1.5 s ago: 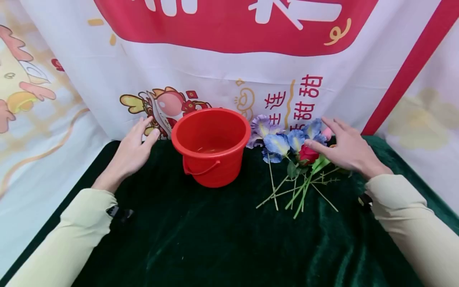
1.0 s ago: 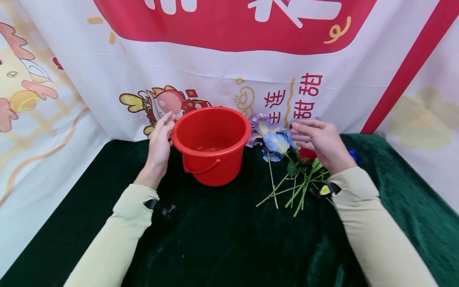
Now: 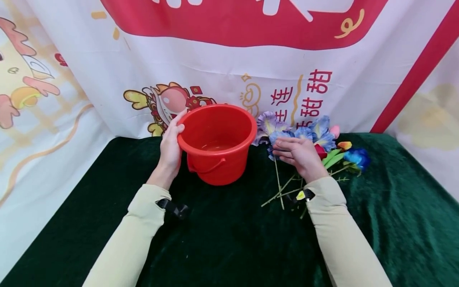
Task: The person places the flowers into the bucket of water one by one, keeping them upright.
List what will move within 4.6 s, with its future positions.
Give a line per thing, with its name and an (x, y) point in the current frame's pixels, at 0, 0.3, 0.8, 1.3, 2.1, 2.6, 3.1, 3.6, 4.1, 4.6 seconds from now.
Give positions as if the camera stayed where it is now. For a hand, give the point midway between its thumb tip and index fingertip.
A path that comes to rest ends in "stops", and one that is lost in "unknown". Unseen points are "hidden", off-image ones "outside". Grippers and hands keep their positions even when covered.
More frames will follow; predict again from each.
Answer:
purple artificial iris: (269, 128) (269, 128) (271, 127) (268, 113) (286, 101) (294, 101) (305, 98) (317, 99) (314, 99) (265, 72)
right hand: (272, 139) (272, 144) (272, 151) (269, 141) (272, 126) (277, 121) (282, 115) (287, 112) (281, 113) (246, 104)

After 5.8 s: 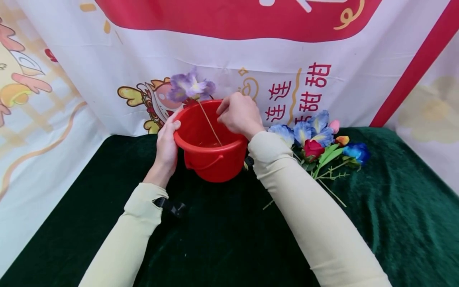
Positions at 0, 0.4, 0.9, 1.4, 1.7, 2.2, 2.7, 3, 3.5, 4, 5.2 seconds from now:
red artificial rose: (313, 151) (313, 151) (313, 151) (313, 151) (313, 151) (313, 151) (313, 151) (313, 151) (313, 151) (302, 147) (285, 140)
right hand: (215, 116) (224, 101) (276, 119) (281, 137) (286, 143) (286, 148) (304, 133) (319, 128) (322, 142) (303, 143) (277, 152)

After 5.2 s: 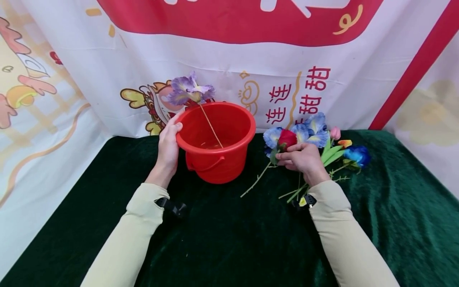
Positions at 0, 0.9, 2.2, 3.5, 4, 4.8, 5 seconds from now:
red artificial rose: (285, 142) (292, 120) (306, 54) (213, 97) (209, 101) stops
right hand: (277, 153) (277, 135) (285, 70) (215, 114) (223, 103) (278, 119) (283, 125)

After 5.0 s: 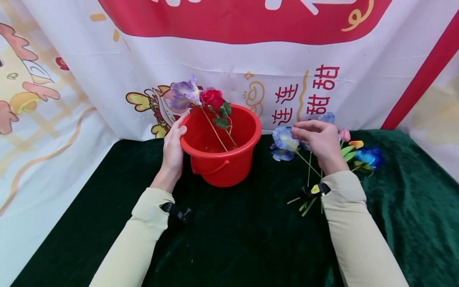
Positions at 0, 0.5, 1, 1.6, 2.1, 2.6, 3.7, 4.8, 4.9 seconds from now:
blue artificial iris: (285, 142) (285, 142) (285, 142) (276, 148) (278, 128) (283, 121) (297, 92) (220, 91) (219, 93)
right hand: (289, 126) (296, 144) (297, 156) (293, 160) (290, 147) (286, 140) (279, 108) (226, 114) (226, 117)

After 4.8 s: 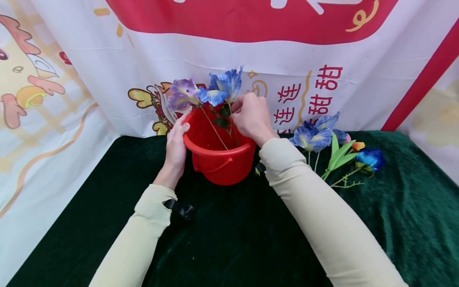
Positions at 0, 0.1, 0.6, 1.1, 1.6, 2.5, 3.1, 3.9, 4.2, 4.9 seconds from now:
blue artificial iris: (326, 124) (326, 124) (326, 124) (326, 124) (326, 124) (327, 124) (331, 115) (335, 107) (338, 107) (333, 97)
right hand: (229, 113) (229, 115) (237, 105) (295, 114) (309, 144) (315, 149) (314, 140) (319, 125) (320, 123) (310, 110)

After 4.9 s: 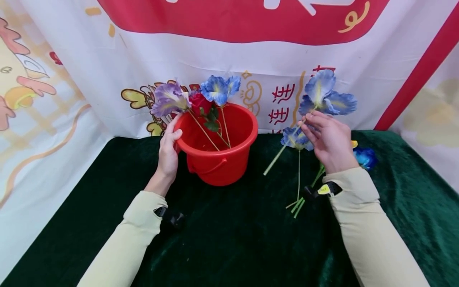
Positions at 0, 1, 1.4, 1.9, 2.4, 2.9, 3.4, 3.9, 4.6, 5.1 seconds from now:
blue artificial iris: (325, 97) (249, 61) (235, 72) stops
blue artificial iris: (296, 139) (296, 139) (296, 139) (296, 139) (296, 139) (296, 139) (296, 139) (296, 139) (296, 137) (299, 124)
right hand: (303, 110) (242, 93) (235, 101) (253, 101) (296, 120) (305, 130) (304, 132) (300, 145) (292, 150) (292, 140)

